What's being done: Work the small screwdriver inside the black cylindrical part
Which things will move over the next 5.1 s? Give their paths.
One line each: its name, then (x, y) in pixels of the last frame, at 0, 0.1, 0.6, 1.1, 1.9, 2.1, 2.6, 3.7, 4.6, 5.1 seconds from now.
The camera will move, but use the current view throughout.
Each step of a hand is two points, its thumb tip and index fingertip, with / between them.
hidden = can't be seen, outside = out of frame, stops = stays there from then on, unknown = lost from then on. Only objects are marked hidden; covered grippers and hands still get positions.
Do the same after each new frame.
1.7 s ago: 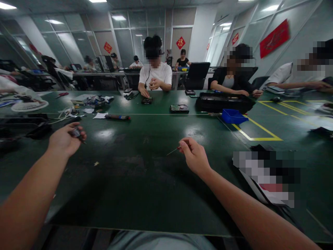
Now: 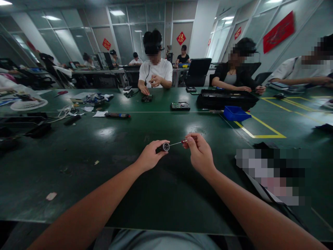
black cylindrical part with silver rim: (163, 147) (163, 148) (162, 147) (163, 148) (163, 147) (163, 147) (164, 148) (164, 151) (160, 147) (154, 143)
small round metal insert: hidden hidden hidden hidden hidden hidden hidden (167, 152) (168, 164) hidden
left hand: (166, 152)/(170, 142) (166, 152)/(170, 142) (166, 151)/(169, 141) (166, 152)/(169, 142) (166, 150)/(171, 141) (166, 151)/(171, 142) (167, 152)/(171, 142) (166, 154)/(172, 145) (167, 150)/(166, 144) (170, 169)/(172, 162)
right hand: (188, 138)/(184, 139) (186, 138)/(183, 140) (182, 142)/(180, 140) (186, 140)/(180, 140) (190, 134)/(185, 138) (190, 132)/(187, 139) (189, 136)/(185, 139) (184, 140)/(182, 142) stops

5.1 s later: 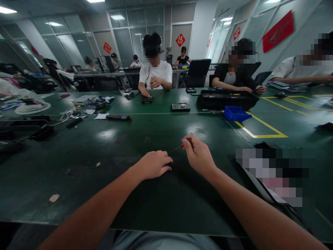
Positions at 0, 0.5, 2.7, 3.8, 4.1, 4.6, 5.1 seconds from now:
black cylindrical part with silver rim: (154, 144) (147, 140) hidden hidden hidden hidden hidden
black cylindrical part with silver rim: hidden hidden (50, 144) (165, 151) (164, 152) (164, 149) (162, 148)
left hand: (170, 169)/(172, 163) (150, 135)/(153, 137) (51, 142)/(50, 137) (168, 158)/(171, 144) (166, 156)/(171, 150) (168, 153)/(170, 144) (167, 152)/(169, 143)
right hand: (184, 140)/(182, 143) (184, 140)/(182, 143) (182, 142)/(180, 145) (181, 142)/(180, 145) (178, 146)/(177, 146) (183, 141)/(181, 141) (185, 138)/(183, 138)

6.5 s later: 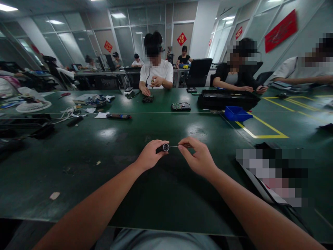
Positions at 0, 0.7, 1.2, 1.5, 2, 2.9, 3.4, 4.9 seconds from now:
right hand: (181, 147)/(179, 147) (184, 142)/(178, 138) (182, 141)/(178, 141) (181, 147)/(178, 141) (180, 144)/(178, 139) (183, 142)/(180, 142) (187, 136)/(183, 139) (181, 144)/(179, 143)

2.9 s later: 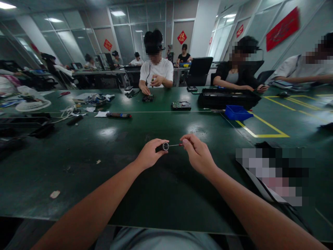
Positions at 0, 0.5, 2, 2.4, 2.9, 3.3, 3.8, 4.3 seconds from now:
right hand: (183, 140)/(180, 141) (187, 135)/(183, 138) (181, 143)/(179, 141) (184, 140)/(179, 138) (184, 140)/(182, 138) (188, 133)/(185, 139) (190, 134)/(187, 138) (185, 139)/(183, 141)

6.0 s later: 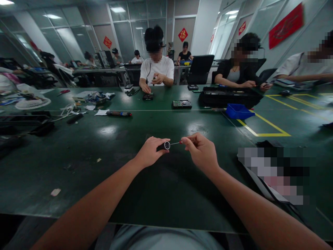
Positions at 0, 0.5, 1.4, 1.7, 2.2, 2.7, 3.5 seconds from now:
small red-handled screwdriver: (181, 142) (181, 143) (183, 140) (182, 142) (183, 142) (187, 137) (190, 135)
black cylindrical part with silver rim: (164, 146) (164, 147) (165, 147) (165, 147) (165, 148) (161, 139) (167, 144)
small round metal insert: hidden hidden hidden (169, 147) (171, 151) (181, 152) hidden
left hand: (168, 151)/(171, 140) (168, 151)/(171, 141) (168, 152)/(172, 141) (169, 153)/(172, 142) (168, 152)/(171, 143) (166, 140)/(166, 135) (173, 148)/(172, 146)
right hand: (182, 138)/(184, 143) (185, 138)/(181, 142) (190, 133)/(187, 136) (187, 137)/(185, 139) (186, 137)/(185, 140) (193, 133)/(190, 134) (197, 132)/(194, 132)

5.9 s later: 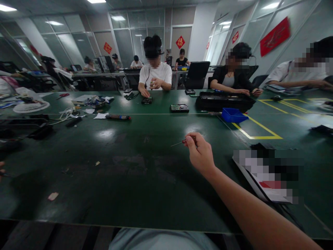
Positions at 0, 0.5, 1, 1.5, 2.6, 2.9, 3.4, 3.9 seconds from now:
black cylindrical part with silver rim: hidden hidden (36, 146) (128, 136) (163, 149) stops
right hand: (188, 137)/(185, 138) (187, 137)/(185, 139) (187, 137)/(184, 139) (187, 137)/(184, 139) (185, 138)/(184, 142) (187, 139)/(184, 138) (183, 140)/(181, 140) (180, 145)/(179, 144)

